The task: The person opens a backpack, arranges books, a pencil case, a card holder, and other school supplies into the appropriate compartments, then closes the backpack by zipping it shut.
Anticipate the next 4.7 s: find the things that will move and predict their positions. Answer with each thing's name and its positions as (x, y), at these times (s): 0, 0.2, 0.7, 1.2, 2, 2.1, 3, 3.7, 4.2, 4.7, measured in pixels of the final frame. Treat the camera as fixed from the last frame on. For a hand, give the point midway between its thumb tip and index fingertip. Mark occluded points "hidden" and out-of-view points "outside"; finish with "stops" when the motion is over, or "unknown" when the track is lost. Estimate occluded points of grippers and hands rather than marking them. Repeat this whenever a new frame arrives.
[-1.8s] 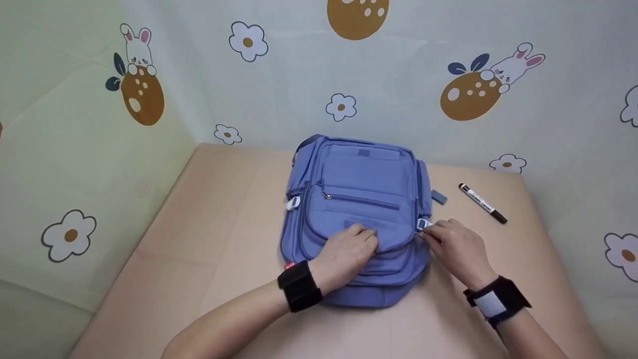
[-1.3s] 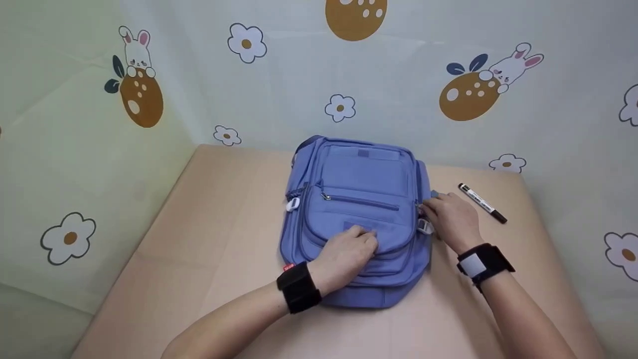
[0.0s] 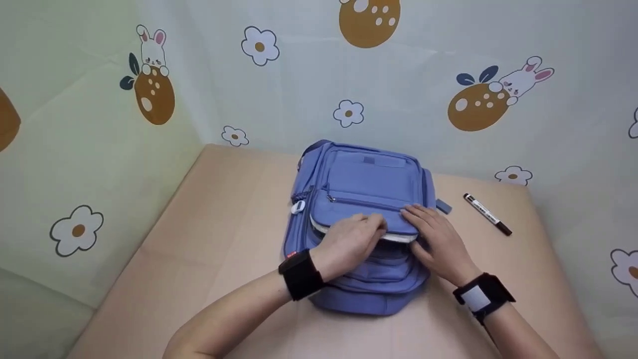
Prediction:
black and white marker pen: (487, 214) (487, 214) (487, 214) (487, 214) (487, 214) (487, 214) (485, 210) (498, 184) (411, 205) (386, 206)
left hand: (381, 233) (380, 223) (324, 197) (330, 185) (323, 188) (323, 187) (325, 185) (326, 182) (327, 177) (328, 175)
right hand: (404, 227) (402, 216) (404, 205) (407, 199) (413, 197) (428, 194) (488, 220) (496, 196) (422, 213) (389, 218)

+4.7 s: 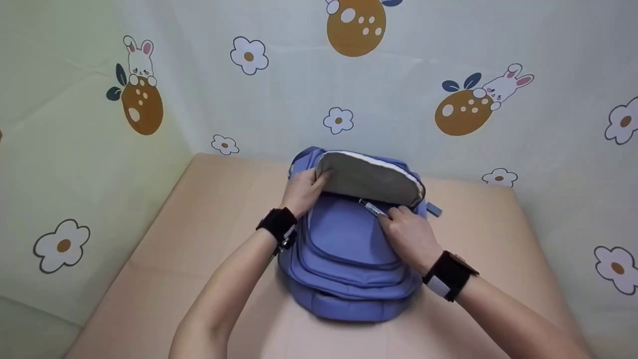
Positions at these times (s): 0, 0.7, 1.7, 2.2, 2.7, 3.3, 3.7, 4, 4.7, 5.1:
black and white marker pen: (378, 211) hidden (390, 216) stops
small blue-gray eraser: (434, 209) (434, 209) (434, 209) (434, 209) (432, 208) (432, 206) (451, 189) (459, 179) (370, 214) (360, 208)
right hand: (381, 223) (385, 217) (445, 214) (445, 204) (429, 207) (430, 209) (448, 193) (456, 184) (366, 218) (355, 213)

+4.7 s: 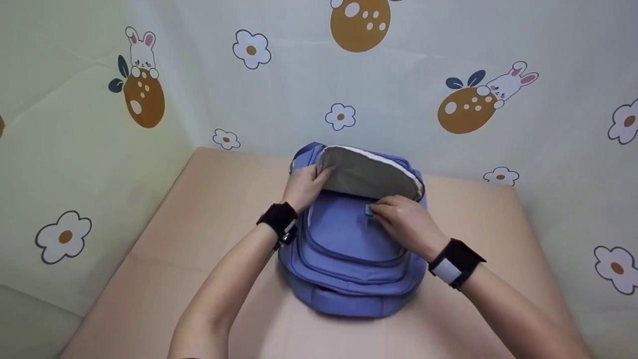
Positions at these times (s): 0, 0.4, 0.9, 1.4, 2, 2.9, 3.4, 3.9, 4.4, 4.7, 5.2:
left hand: (321, 178) (320, 178) (321, 179) (320, 179) (320, 184) (313, 221) (312, 230) (318, 237) (328, 236) (367, 249) (395, 253)
right hand: (367, 215) (356, 209) (355, 214) (416, 187) (416, 195) (411, 231) (405, 241) (400, 246) (399, 248) (399, 246) (415, 222)

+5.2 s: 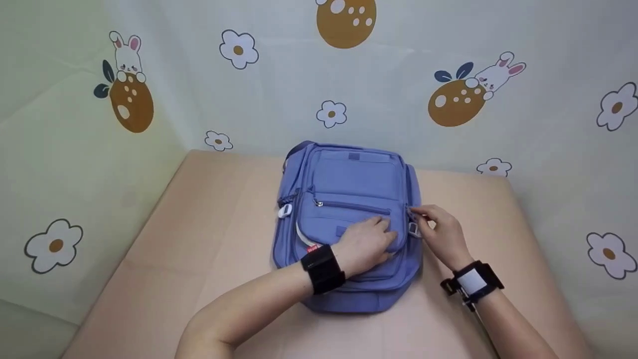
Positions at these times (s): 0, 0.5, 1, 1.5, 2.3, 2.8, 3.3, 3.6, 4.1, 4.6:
left hand: (389, 248) (388, 247) (388, 246) (389, 246) (358, 243) (355, 242) (355, 243) (358, 244) (357, 244) (350, 244)
right hand: (409, 217) (404, 211) (405, 213) (407, 233) (408, 236) (408, 243) (407, 261) (402, 263) (400, 266) (391, 269)

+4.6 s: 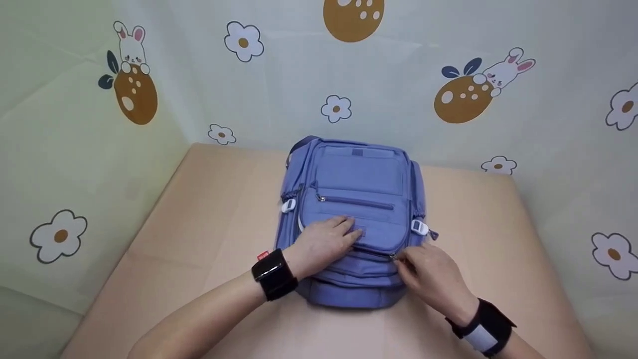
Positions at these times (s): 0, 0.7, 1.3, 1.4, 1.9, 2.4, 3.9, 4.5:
left hand: (353, 240) (317, 232) (318, 233) (318, 234) (312, 231) (305, 226) (311, 231) (328, 261)
right hand: (394, 265) (395, 269) (360, 268) (356, 266) (355, 266) (349, 267) (369, 255) (371, 254)

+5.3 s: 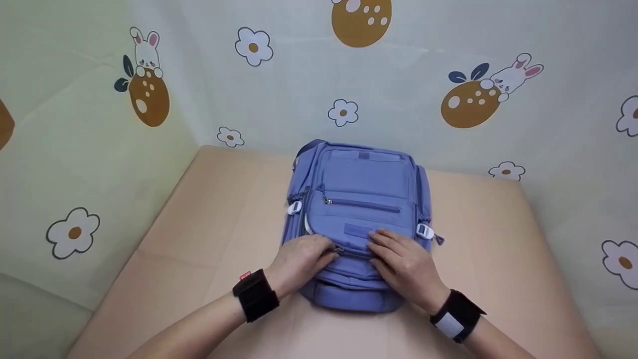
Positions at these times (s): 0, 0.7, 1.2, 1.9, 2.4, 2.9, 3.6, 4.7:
left hand: (332, 257) (314, 250) (304, 240) (305, 242) (304, 241) (298, 232) (297, 229) (295, 214)
right hand: (366, 255) (362, 258) (360, 256) (330, 249) (334, 247) (334, 246) (334, 249) (319, 241)

